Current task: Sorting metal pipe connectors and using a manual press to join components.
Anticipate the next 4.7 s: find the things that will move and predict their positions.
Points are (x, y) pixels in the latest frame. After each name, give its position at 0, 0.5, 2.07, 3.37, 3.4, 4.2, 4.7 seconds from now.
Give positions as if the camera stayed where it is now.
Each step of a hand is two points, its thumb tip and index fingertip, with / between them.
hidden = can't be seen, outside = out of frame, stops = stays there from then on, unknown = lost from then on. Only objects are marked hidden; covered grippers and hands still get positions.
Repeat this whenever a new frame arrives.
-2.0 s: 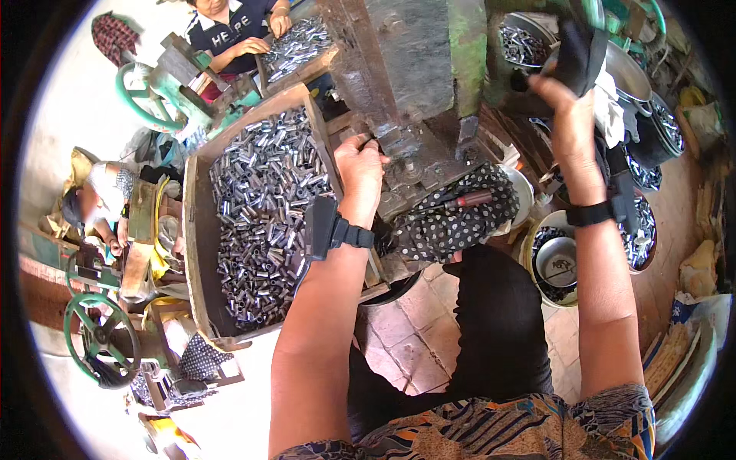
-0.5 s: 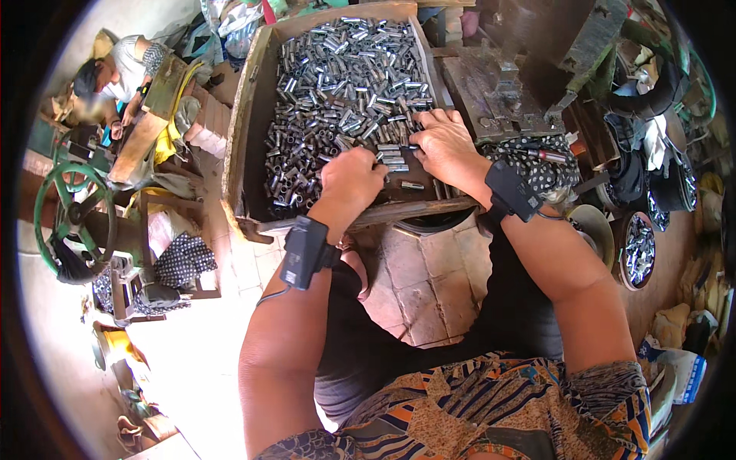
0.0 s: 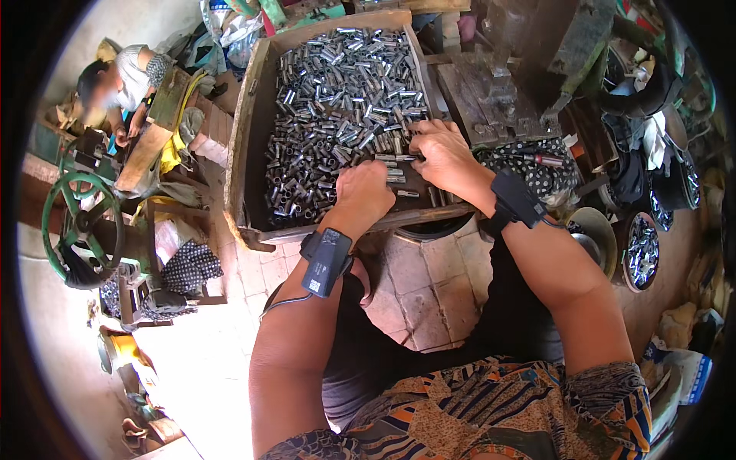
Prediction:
shiny metal connector sleeve: hidden (404, 155) (402, 176) (407, 176) (407, 173) (392, 165) (397, 171)
dark metal connector insert: hidden (362, 157) (389, 166) hidden hidden (377, 163) (384, 164)
left hand: (380, 186)/(377, 179) (373, 159)/(374, 157) (390, 172)/(391, 168) (370, 175)/(364, 169) (370, 173)/(364, 168) (379, 162)/(379, 160) (387, 164)/(387, 162)
right hand: (419, 160)/(416, 149) (413, 167)/(410, 153) (412, 161)/(403, 165) (407, 176)/(403, 165) (407, 172)/(404, 161) (403, 165)/(404, 159) (406, 176)/(406, 161)

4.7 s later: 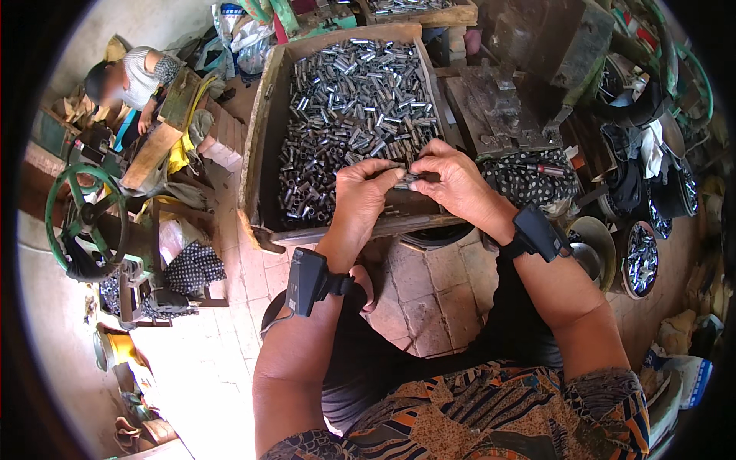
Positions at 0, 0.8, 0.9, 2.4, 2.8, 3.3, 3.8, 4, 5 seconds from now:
green press handwheel with black wrapped rim: (644, 75) (644, 75) (644, 75) (644, 75) (644, 75) (644, 75) (650, 77) (647, 80) (649, 90)
shiny metal connector sleeve: (409, 177) (407, 165) (406, 165) (429, 173) (439, 161) (448, 143) (474, 106) (480, 94) (464, 106)
dark metal connector insert: (398, 169) (391, 166) (390, 166) (422, 173) (424, 159) (435, 143) (461, 106) (471, 94) (456, 100)
left hand: (401, 169)/(400, 167) (395, 168)/(394, 164) (395, 167)/(394, 163) (427, 176)/(427, 173) (432, 162)/(430, 159) (441, 142)/(441, 138) (465, 105)/(464, 102) (474, 94)/(471, 90) (468, 106)/(464, 106)
right hand: (418, 182)/(417, 168) (427, 156)/(425, 149) (427, 156)/(425, 149) (441, 166)/(436, 163) (480, 141)/(479, 134) (659, 114)/(684, 108) (629, 100)/(633, 94) (648, 77)/(648, 73) (630, 98)/(633, 95)

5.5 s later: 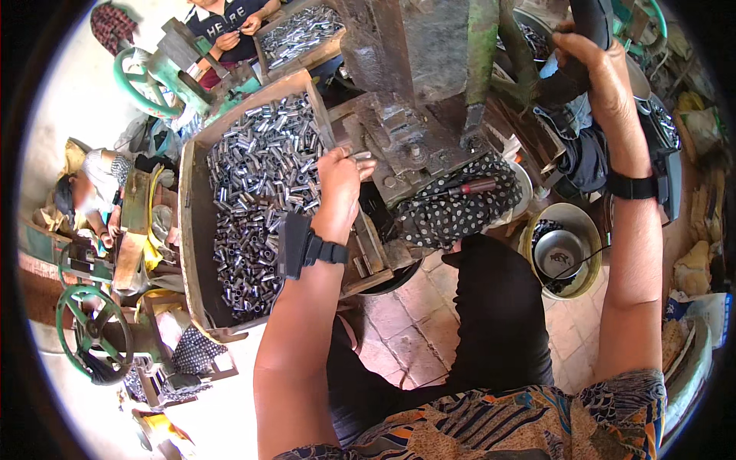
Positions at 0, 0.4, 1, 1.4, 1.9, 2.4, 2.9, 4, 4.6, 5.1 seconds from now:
green press handwheel with black wrapped rim: (561, 48) (558, 44) (558, 44) (550, 20) stops
shiny metal connector sleeve: (362, 155) (377, 128) (373, 133) hidden hidden hidden hidden hidden hidden hidden
dark metal connector insert: (351, 158) (355, 150) (362, 137) hidden hidden hidden hidden hidden hidden hidden
shiny metal connector sleeve: hidden hidden hidden hidden hidden hidden (316, 241) (305, 248) (298, 241) (305, 267)
left hand: (354, 160)/(355, 150) (375, 128)/(372, 123) (369, 135)/(364, 131) (289, 211)/(289, 207) (295, 242)/(289, 235) (301, 250)/(295, 239) (295, 248)/(295, 240) (295, 251)/(297, 244) (289, 250)/(288, 242) (298, 265)/(299, 255)
right hand: (563, 38)/(558, 34) outside (559, 42)/(562, 51) (514, 134)/(510, 117) (327, 236)/(315, 232) (331, 254)/(321, 252) (325, 253)/(315, 243) (315, 258)/(301, 240) (308, 232)/(310, 229) (310, 245)/(311, 245)

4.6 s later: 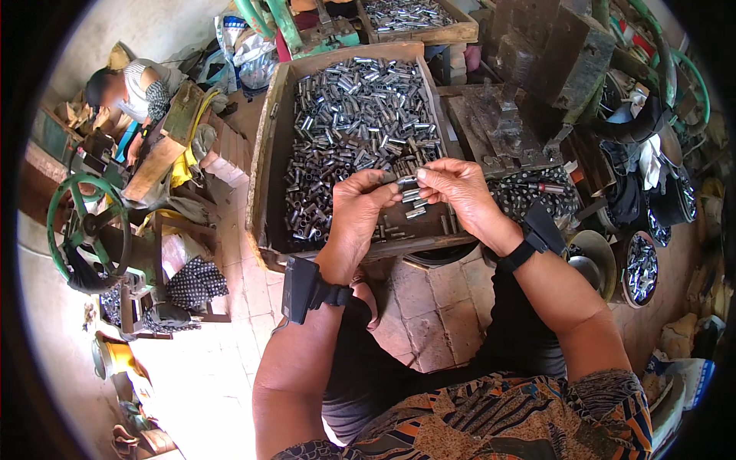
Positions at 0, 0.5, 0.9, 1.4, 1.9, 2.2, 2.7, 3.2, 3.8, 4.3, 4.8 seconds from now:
shiny metal connector sleeve: (407, 179) (411, 204) (374, 188) hidden hidden hidden hidden hidden hidden hidden hidden
shiny metal connector sleeve: hidden hidden (423, 182) (413, 182) (402, 182) (396, 182) (402, 189) (417, 192) (405, 180) (413, 182) (426, 183)
dark metal connector insert: hidden hidden hidden hidden hidden (381, 173) (387, 188) (388, 182) (388, 181) (399, 177) (414, 180)
left hand: (395, 185)/(395, 178) (411, 198)/(411, 190) (369, 164)/(380, 173) (387, 202)/(383, 191) (385, 209)/(383, 200) (384, 198)/(380, 190) (401, 196)/(402, 191) (388, 184)/(385, 181) (390, 181)/(387, 179) (401, 180)/(400, 180) (417, 181)/(417, 182)
right hand: (423, 173)/(421, 173) (425, 184)/(420, 186) (430, 179)/(425, 176) (423, 189)/(414, 187) (414, 190)/(407, 187) (408, 192)/(395, 178) (411, 202)/(398, 178) (422, 202)/(409, 180) (420, 170)/(422, 181) (420, 173)/(421, 188) (435, 171)/(432, 179)

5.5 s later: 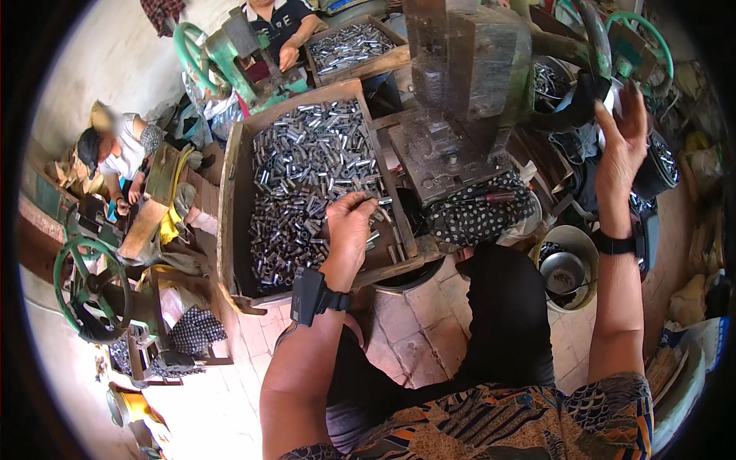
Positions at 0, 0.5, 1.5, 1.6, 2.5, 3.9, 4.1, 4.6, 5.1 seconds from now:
green press handwheel with black wrapped rim: (580, 67) (581, 69) (573, 77) (573, 80) (570, 81) (577, 79) stops
shiny metal connector sleeve: (384, 201) (414, 152) (419, 141) (418, 148) (414, 151) hidden hidden hidden hidden
dark metal connector insert: (371, 204) (403, 157) (411, 145) (410, 154) (402, 150) hidden hidden hidden hidden
left hand: (376, 198)/(374, 197) (407, 155)/(407, 152) (419, 144)/(418, 145) (412, 151)/(409, 152) (407, 148)/(403, 144) (374, 203)/(373, 198) (349, 211)/(350, 207) (314, 221)/(314, 212) (304, 219)/(303, 209)
right hand: (598, 104)/(624, 86) (566, 97)/(570, 92) (569, 88)/(572, 87) (567, 92)/(571, 91) (580, 55)/(579, 57) (448, 342)/(426, 336) outside outside (335, 424)/(318, 414)

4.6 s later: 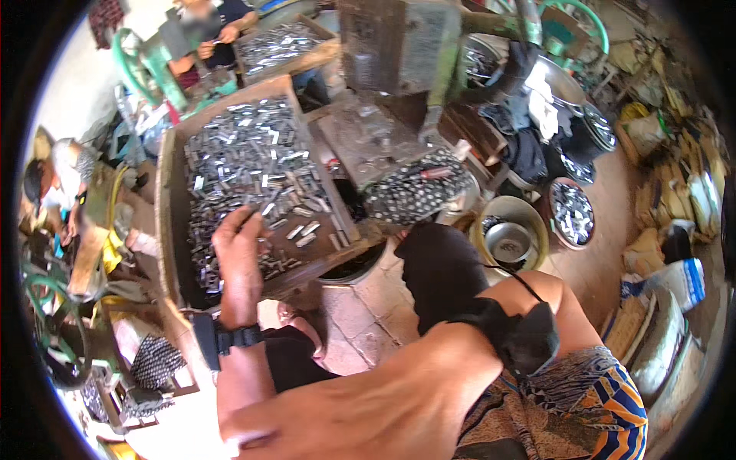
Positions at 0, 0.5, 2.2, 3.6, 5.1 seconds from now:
left hand: (248, 221)/(248, 212) (239, 220)/(236, 212) (271, 241)/(266, 233) (282, 231)/(278, 218) (281, 224)/(286, 224)
right hand: outside (313, 423)/(292, 417) (309, 230)/(294, 214) (294, 218)/(286, 215) (296, 213)/(286, 207)

